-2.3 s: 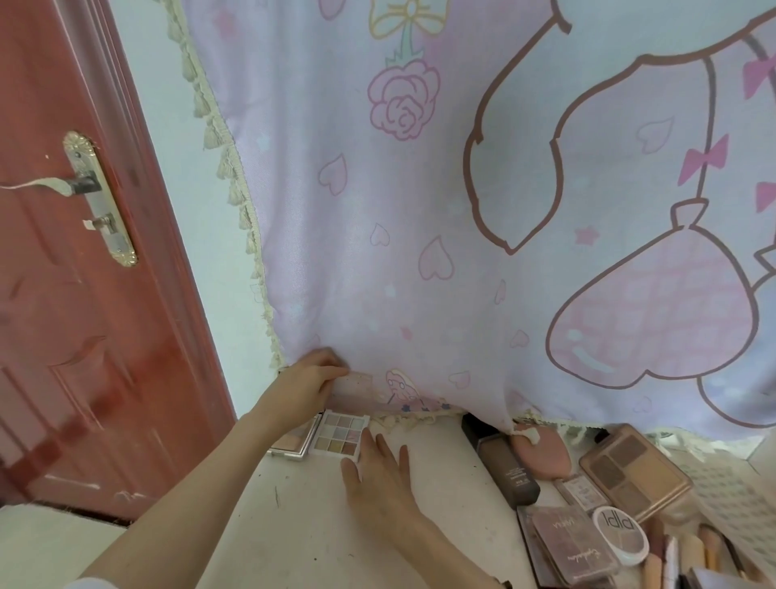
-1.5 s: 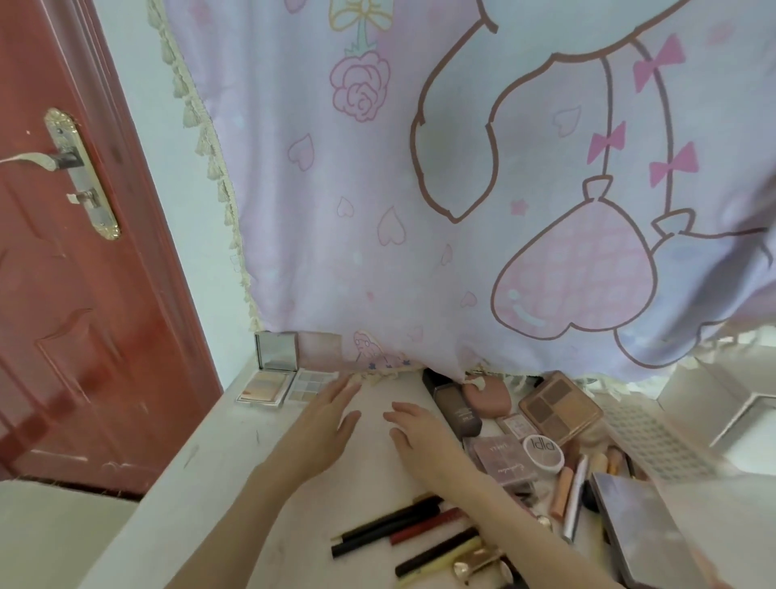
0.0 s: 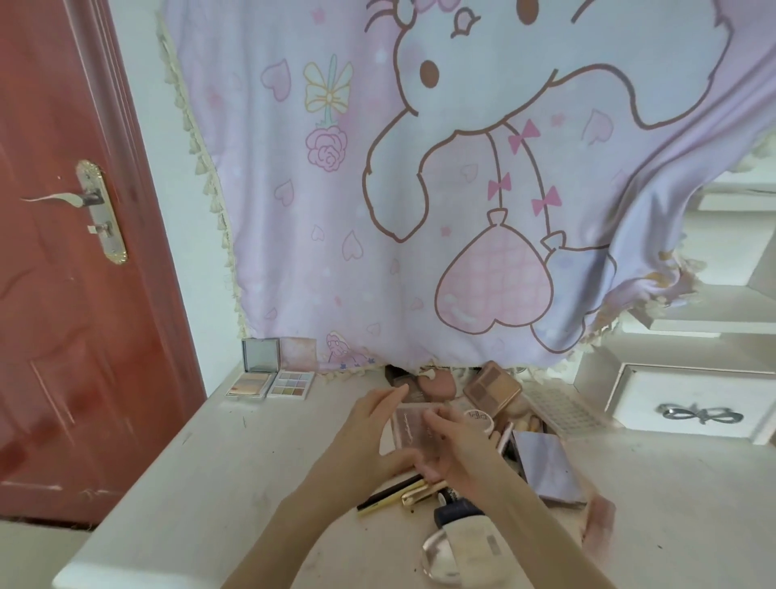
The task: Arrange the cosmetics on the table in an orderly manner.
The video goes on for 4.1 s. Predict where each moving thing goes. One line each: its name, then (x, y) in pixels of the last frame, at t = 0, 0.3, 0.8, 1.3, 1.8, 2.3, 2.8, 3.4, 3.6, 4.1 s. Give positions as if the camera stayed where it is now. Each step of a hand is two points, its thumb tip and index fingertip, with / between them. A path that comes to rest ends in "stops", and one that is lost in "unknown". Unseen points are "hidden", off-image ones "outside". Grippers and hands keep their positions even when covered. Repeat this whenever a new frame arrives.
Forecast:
small pink four-pan eyeshadow palette: (416, 431) (411, 432) (388, 446) (322, 392) (317, 379) (325, 380) (328, 382) stops
left hand: (423, 446)/(409, 377) (410, 437)/(407, 394) (392, 454)/(397, 426) (317, 386)/(332, 376) (319, 367)/(327, 384) (329, 376)/(347, 375) (309, 348)/(329, 348) (330, 342)/(333, 348) (328, 344)/(331, 349) (309, 371)/(328, 348)
right hand: (419, 411)/(412, 412) (418, 413)/(396, 403) (401, 431)/(383, 426) (321, 384)/(308, 384) (319, 383)/(311, 371) (330, 382)/(329, 372) (332, 396)/(326, 372) (334, 386)/(341, 374) (333, 386)/(340, 377) (341, 392)/(344, 373)

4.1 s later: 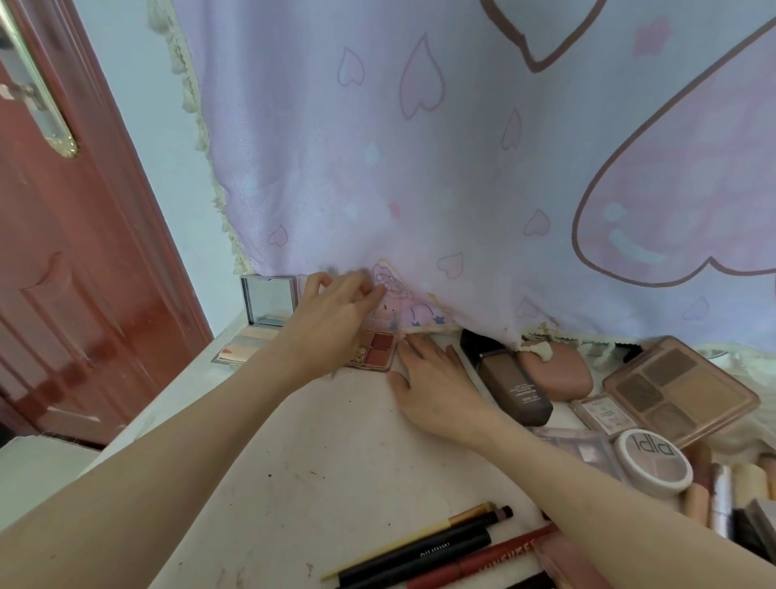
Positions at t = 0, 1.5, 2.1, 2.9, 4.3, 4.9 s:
dark nine-pan eyeshadow palette: (580, 451) (581, 482) (571, 431) (422, 412) (421, 372) (421, 372)
pink blush palette with clear lid: (564, 562) (564, 562) (564, 562) (564, 562) (564, 562) (578, 548)
left hand: (341, 329)/(371, 294) (479, 487)/(482, 435) (565, 489)/(486, 344) (439, 435)/(384, 345) (402, 415)/(377, 367) (448, 525)/(440, 456)
right hand: (391, 365)/(395, 333) (557, 503)/(566, 467) (617, 341)/(569, 373) (456, 324)/(445, 340) (505, 333)/(495, 309) (583, 583)/(544, 488)

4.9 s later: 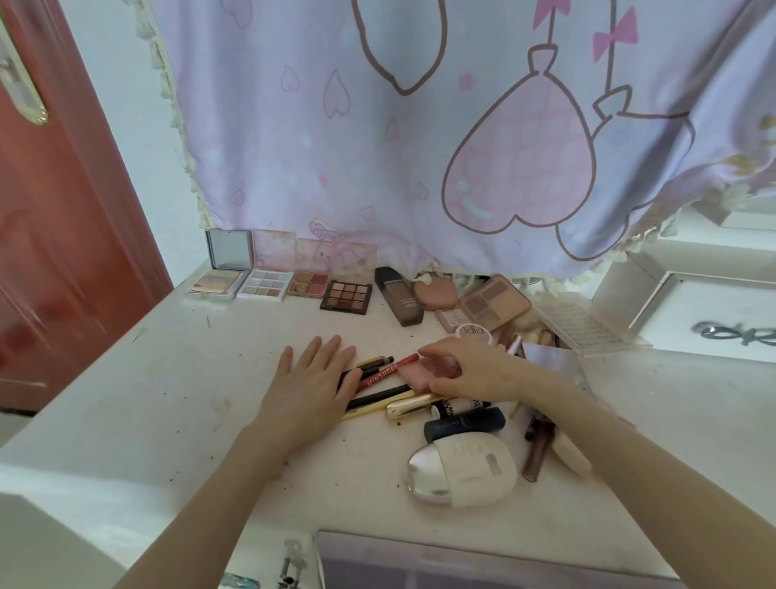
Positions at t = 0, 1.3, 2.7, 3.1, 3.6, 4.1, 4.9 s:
pink blush palette with clear lid: (427, 372) (399, 364) (211, 354) (185, 333) (193, 315) stops
left hand: (355, 366)/(354, 337) (412, 349)/(379, 343) (193, 292)/(202, 298) (183, 271)/(197, 276) (184, 257)/(194, 251) (231, 301)/(241, 278) (307, 337)/(324, 322)
right hand: (424, 382)/(414, 347) (382, 391)/(391, 325) (214, 349)/(220, 347) (181, 343)/(200, 326) (194, 322)/(218, 301) (261, 330)/(266, 322) (494, 303)/(511, 288)

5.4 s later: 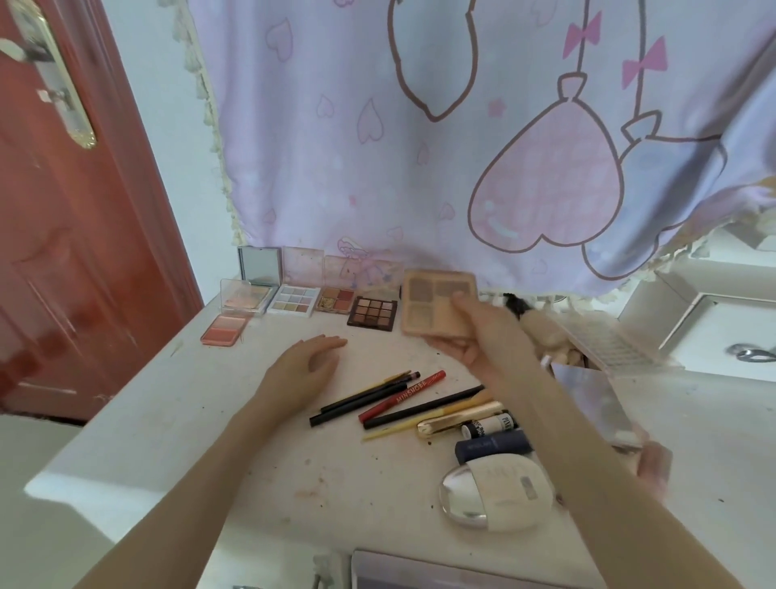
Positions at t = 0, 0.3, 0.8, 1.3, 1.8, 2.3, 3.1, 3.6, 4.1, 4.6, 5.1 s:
beige contour palette with clear lid: (438, 304) (340, 345) (315, 353) (263, 354) (265, 336) stops
rounded pink powder compact: (461, 308) (461, 308) (461, 308) (461, 308) (461, 308) (461, 308) (461, 308) (459, 304) (455, 307) (477, 274) (437, 328)
left hand: (335, 351)/(349, 335) (355, 378)/(341, 297) (335, 367)/(332, 319) (260, 271)/(271, 284) (280, 266)/(287, 274) (293, 267)/(298, 272) (357, 337)/(370, 320) (374, 358)/(392, 338) (373, 360)/(391, 339) (372, 357)/(386, 340) (433, 339)/(439, 307)
right hand: (447, 300)/(444, 297) (364, 329)/(350, 327) (348, 326)/(303, 331) (291, 348)/(269, 336) (274, 357)/(292, 332) (273, 352)/(306, 311) (417, 321)/(415, 305) (444, 305)/(452, 301) (441, 331)/(444, 296) (483, 259)/(462, 262) (473, 289)/(408, 329)

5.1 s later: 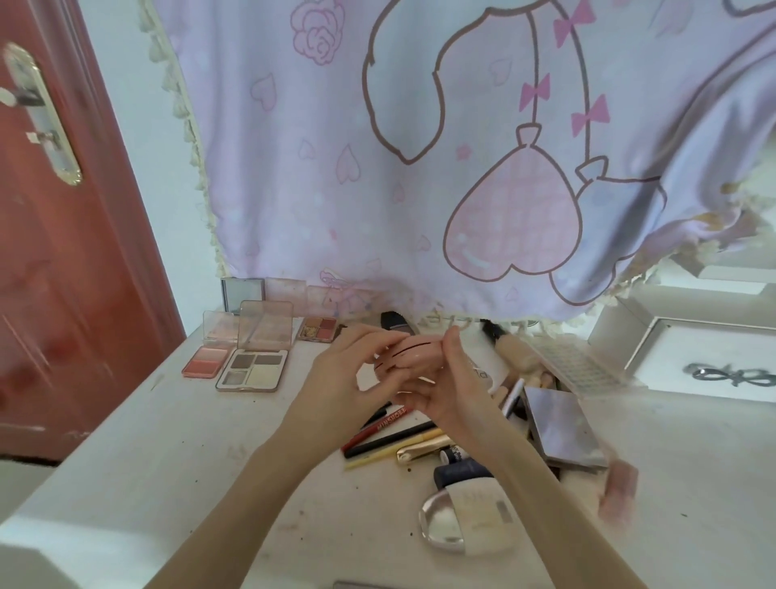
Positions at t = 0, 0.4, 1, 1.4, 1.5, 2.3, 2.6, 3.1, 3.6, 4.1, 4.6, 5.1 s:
rounded pink powder compact: (412, 357) (392, 342) (375, 365) (367, 371) (366, 377) (323, 371) (309, 374) (306, 370) (307, 365) stops
round white concealer pot: (480, 381) (480, 381) (480, 381) (480, 381) (480, 381) (480, 381) (480, 381) (480, 381) (480, 381) (480, 381) (472, 379) (455, 358)
round white lid with lettering: (480, 378) (480, 378) (480, 378) (480, 378) (480, 378) (480, 378) (480, 378) (480, 378) (480, 378) (480, 378) (472, 376) (456, 354)
left hand: (407, 369)/(413, 338) (379, 350)/(369, 322) (372, 364)/(361, 316) (376, 379)/(363, 344) (371, 394)/(361, 358) (327, 363)/(345, 340) (305, 322)/(324, 320) (309, 300)/(325, 303) (304, 310)/(313, 305) (310, 317)/(316, 291) (411, 412)/(412, 380) (409, 394)/(414, 369)
right hand: (444, 320)/(385, 358) (436, 355)/(416, 353) (385, 399)/(384, 374) (394, 387)/(377, 360) (386, 389)/(374, 364) (338, 388)/(335, 357) (315, 400)/(322, 338) (313, 389)/(320, 339) (308, 378)/(317, 347) (326, 372)/(332, 341) (457, 378)/(465, 362) (435, 353)/(442, 339)

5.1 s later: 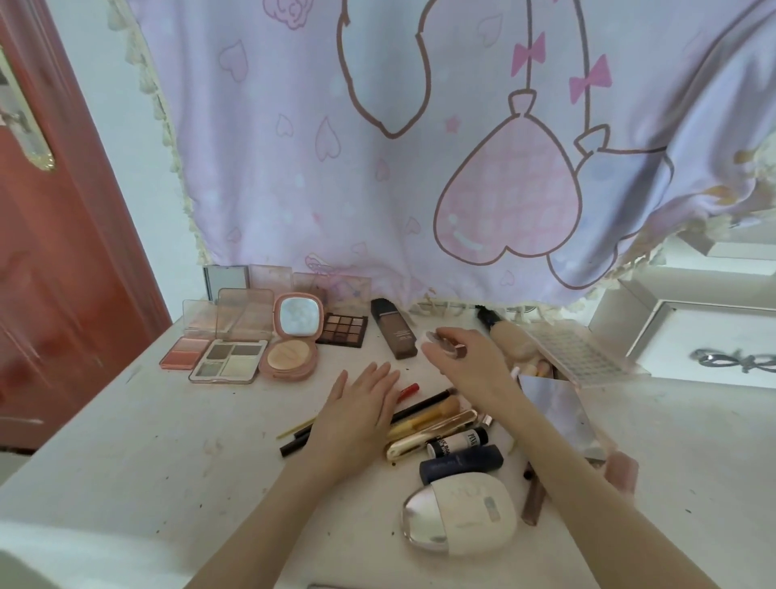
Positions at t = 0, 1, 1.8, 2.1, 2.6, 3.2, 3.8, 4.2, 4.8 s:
round white concealer pot: (445, 346) (397, 345) (396, 348) (381, 357) (350, 358) hidden hidden (327, 348) hidden
round white lid with lettering: (445, 341) (390, 340) (339, 331) (337, 351) (305, 315) (355, 346) (371, 359) (374, 354) hidden
small square highlighter compact: (450, 351) (450, 351) (450, 351) (450, 351) (450, 351) (446, 351) (442, 350) (402, 335) (322, 376)
left hand: (395, 384)/(401, 357) (393, 335)/(399, 319) (355, 338)/(336, 307) (346, 354)/(330, 311) (315, 320)/(291, 292) (368, 347)/(349, 313) (384, 355)/(367, 307) (418, 367)/(397, 305) (288, 367)/(299, 335)
right hand: (422, 341)/(431, 326) (395, 333)/(383, 335) (388, 353)/(397, 329) (368, 363)/(379, 325) (344, 363)/(351, 326) (410, 319)/(406, 299) (434, 355)/(443, 342) (407, 341)/(392, 328) (316, 358)/(308, 365)

